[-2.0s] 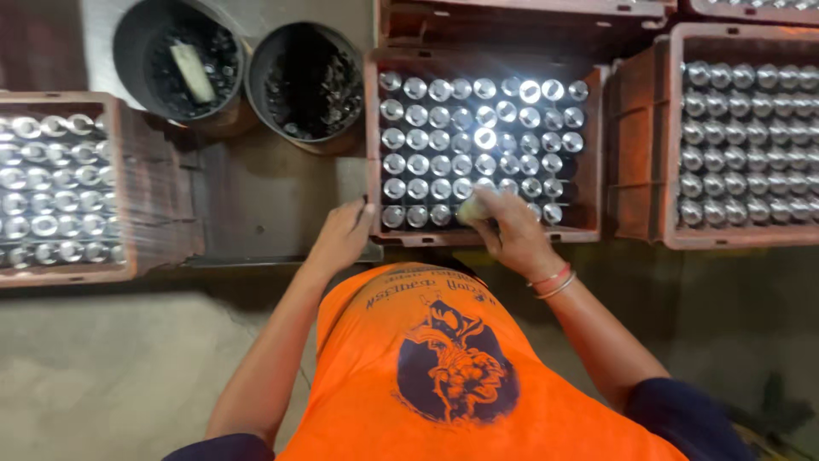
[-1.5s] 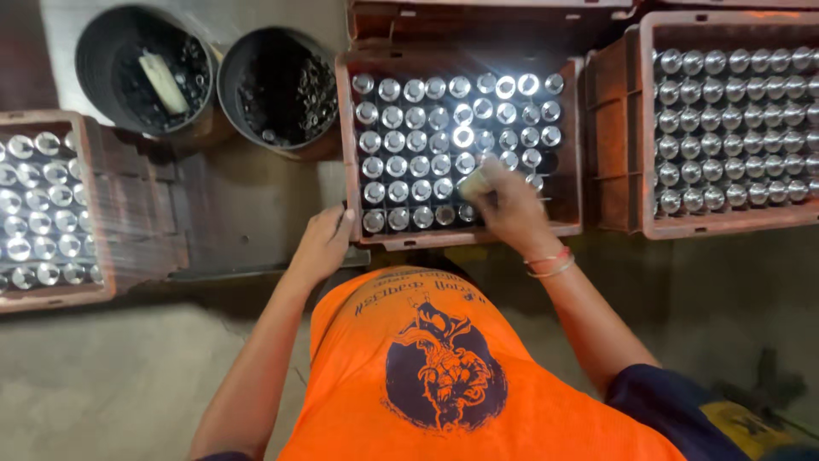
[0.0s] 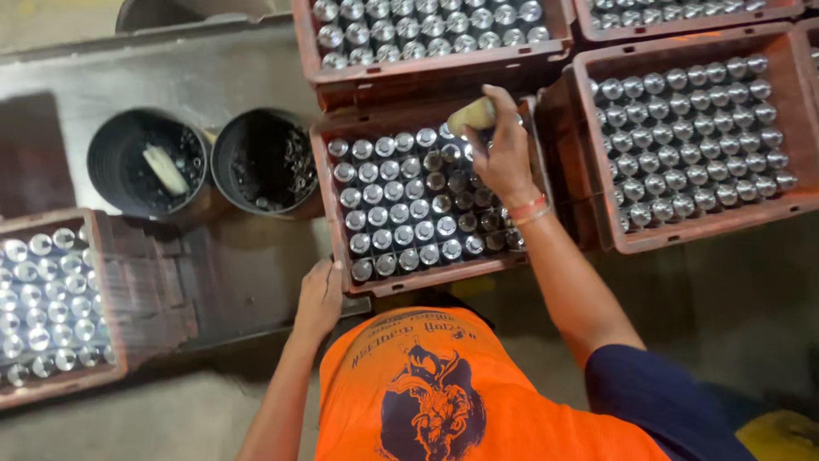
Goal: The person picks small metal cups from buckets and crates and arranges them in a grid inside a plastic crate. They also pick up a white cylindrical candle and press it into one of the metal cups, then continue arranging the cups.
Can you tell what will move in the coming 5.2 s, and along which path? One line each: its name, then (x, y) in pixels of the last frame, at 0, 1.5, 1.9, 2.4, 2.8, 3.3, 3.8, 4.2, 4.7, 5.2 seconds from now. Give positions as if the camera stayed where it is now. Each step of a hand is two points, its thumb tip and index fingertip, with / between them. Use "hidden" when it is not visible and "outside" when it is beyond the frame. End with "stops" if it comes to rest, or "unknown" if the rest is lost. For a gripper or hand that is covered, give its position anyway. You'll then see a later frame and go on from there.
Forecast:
white cylindrical candle: (472, 117) (531, 234) (501, 209) (487, 166) (516, 113) (521, 118) (529, 166) (553, 206) (549, 196) (522, 133)
left hand: (337, 261)/(338, 277) (343, 231)/(330, 238) (338, 234)/(332, 237) (340, 231)/(327, 233) (339, 231)/(329, 228) (341, 234)/(330, 232) (341, 235)/(330, 232) (339, 237)/(329, 236) (341, 240)/(330, 237) (341, 235)/(327, 227)
right hand: (465, 133)/(481, 96) (524, 241)/(552, 214) (511, 214)/(523, 180) (498, 168)/(514, 128) (497, 121)/(527, 85) (511, 130)/(545, 95) (518, 169)/(545, 132) (543, 201)/(591, 176) (540, 200)/(580, 176) (520, 138)/(545, 100)

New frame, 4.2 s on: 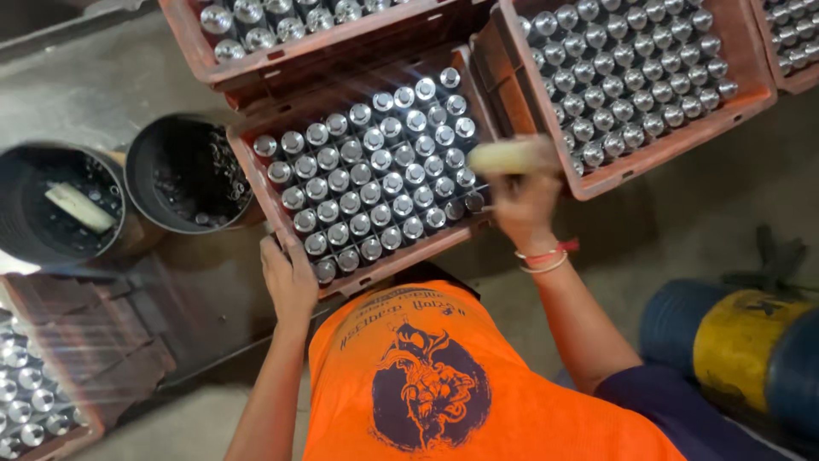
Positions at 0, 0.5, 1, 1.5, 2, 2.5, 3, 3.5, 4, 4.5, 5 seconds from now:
white cylindrical candle: (507, 158) (500, 148) (462, 84) (441, 113) outside outside outside outside outside hidden hidden
red plastic crate of shiny metal cups: (365, 173) (365, 173) (365, 173) (365, 173) (365, 173) (387, 169) (341, 210) (327, 186) (350, 214) (192, 288) outside
left hand: (291, 238)/(282, 239) (294, 241)/(283, 239) (292, 237)/(276, 231) (293, 233)/(279, 233) (291, 209)/(277, 231) (307, 230)/(289, 222) (259, 270)/(243, 258) (210, 246)/(204, 264) (239, 282)/(238, 297) (7, 371)/(20, 383) outside
right hand: (494, 161)/(537, 126) (490, 160)/(526, 129) (459, 95)/(476, 49) (427, 114)/(452, 71) (425, 82)/(434, 61) (448, 251)/(449, 221) (403, 281)/(412, 257) (415, 124)/(420, 142) (432, 171)/(430, 174) (308, 242)/(314, 242) (12, 320)/(41, 317)

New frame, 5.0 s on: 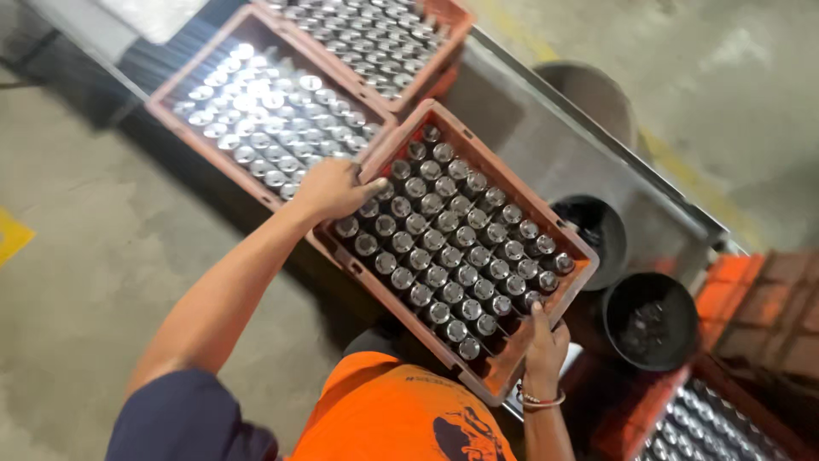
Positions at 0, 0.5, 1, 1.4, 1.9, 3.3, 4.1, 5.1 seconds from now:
red plastic crate of shiny metal cups: (453, 247) (380, 193) (381, 191) (341, 171) (252, 84) (315, 125) stops
left hand: (384, 187)/(349, 190) (303, 127)/(270, 137) (295, 141)/(269, 158) (249, 106)/(228, 122) (159, 40)/(156, 59) (327, 207)/(315, 174) unknown
right hand: (536, 301)/(532, 309) (461, 241)/(454, 261) (478, 240)/(479, 238) (446, 248)/(445, 249) (355, 145)/(352, 160) (403, 412)/(406, 416) outside outside

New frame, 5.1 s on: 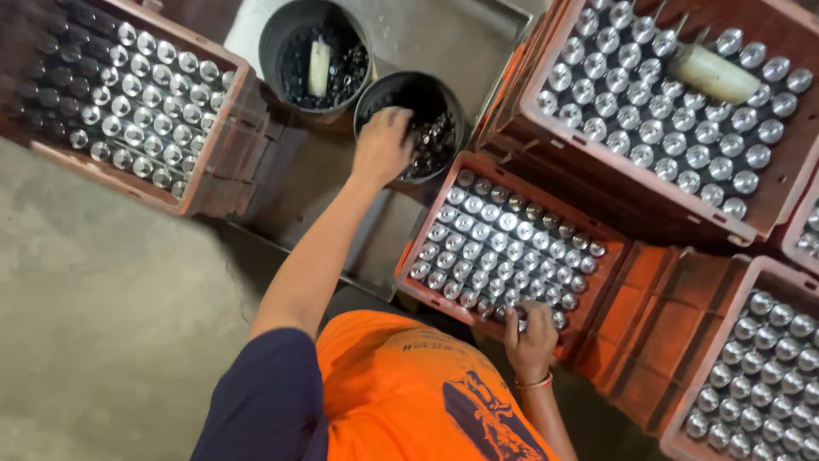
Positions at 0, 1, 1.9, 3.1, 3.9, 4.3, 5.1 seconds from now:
handful of small dark metal parts: hidden hidden hidden (316, 39) (417, 198) (468, 270) (412, 267)
left hand: (414, 130)/(409, 102) (365, 80)/(354, 59) (345, 68)/(351, 61) (326, 15)/(316, 25) (440, 173)/(441, 179) (482, 253)/(487, 259) (430, 266)/(431, 276)
right hand: (511, 307)/(517, 306) (508, 267)/(524, 270) (509, 269)/(521, 274) (505, 266)/(517, 270) (511, 254)/(519, 242) (476, 272)/(479, 256) (477, 217)/(490, 210)

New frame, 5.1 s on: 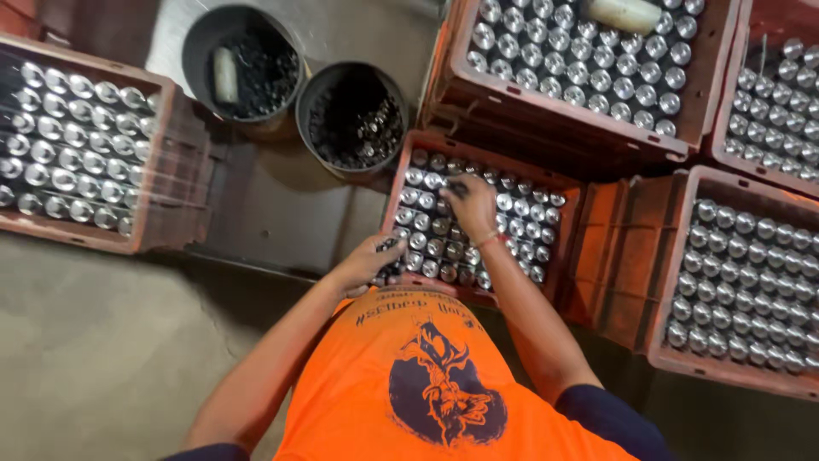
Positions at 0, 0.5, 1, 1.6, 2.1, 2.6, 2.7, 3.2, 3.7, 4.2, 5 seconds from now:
handful of small dark metal parts: (388, 251) (371, 251) (385, 263) (375, 267) (379, 259) (395, 260) (389, 260) (373, 268) (378, 258) (400, 270) (375, 287)
left hand: (405, 246)/(408, 256) (387, 237)/(387, 256) (400, 245)/(404, 259) (385, 245)/(398, 258) (392, 231)/(395, 254) (404, 236)/(411, 255) (400, 238)/(408, 254) (382, 247)/(388, 257) (389, 234)/(390, 254) (412, 252)/(411, 274) (385, 297)/(396, 297)
right hand: (440, 188)/(450, 179) (410, 145)/(408, 145) (392, 260)/(386, 243) (417, 177)/(418, 164) (409, 172)/(409, 162) (412, 247)/(411, 242) (420, 227)/(421, 224) (404, 197)/(402, 192) (405, 198)/(404, 186) (404, 275)/(401, 248) (404, 219)/(399, 205)

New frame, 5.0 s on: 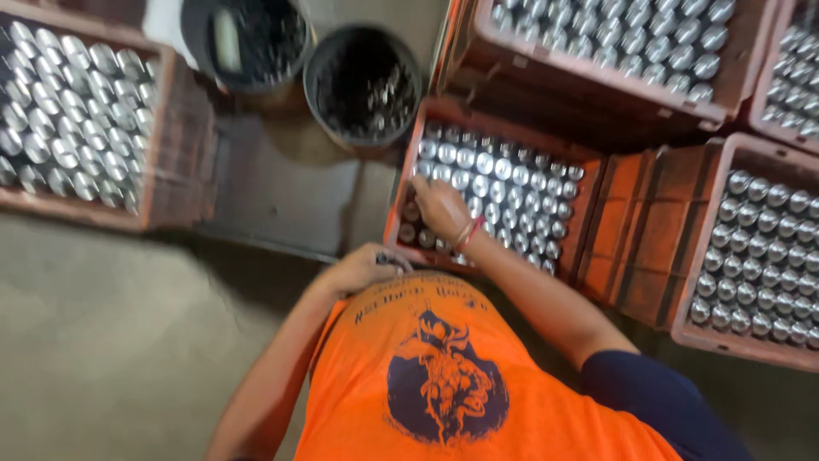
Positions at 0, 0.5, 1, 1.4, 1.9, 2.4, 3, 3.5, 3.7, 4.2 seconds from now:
handful of small dark metal parts: (388, 262) (383, 232) (378, 220) (365, 229) (369, 232) (383, 257) (379, 273) (359, 254) (376, 234) (390, 215)
left hand: (398, 273)/(409, 273) (391, 215)/(404, 213) (385, 202)/(396, 205) (371, 213)/(382, 216) (375, 216)/(384, 218) (394, 241)/(407, 237) (389, 266)/(396, 275) (364, 233)/(369, 242) (377, 220)/(384, 226) (393, 200)/(400, 206)
right hand: (418, 192)/(412, 178) (408, 212)/(412, 191) (417, 224)/(418, 217) (400, 229)/(404, 221) (404, 223)/(410, 208) (402, 259)/(401, 237) (432, 236)/(432, 222) (411, 234)/(411, 230) (403, 232)/(404, 220) (421, 213)/(424, 199)

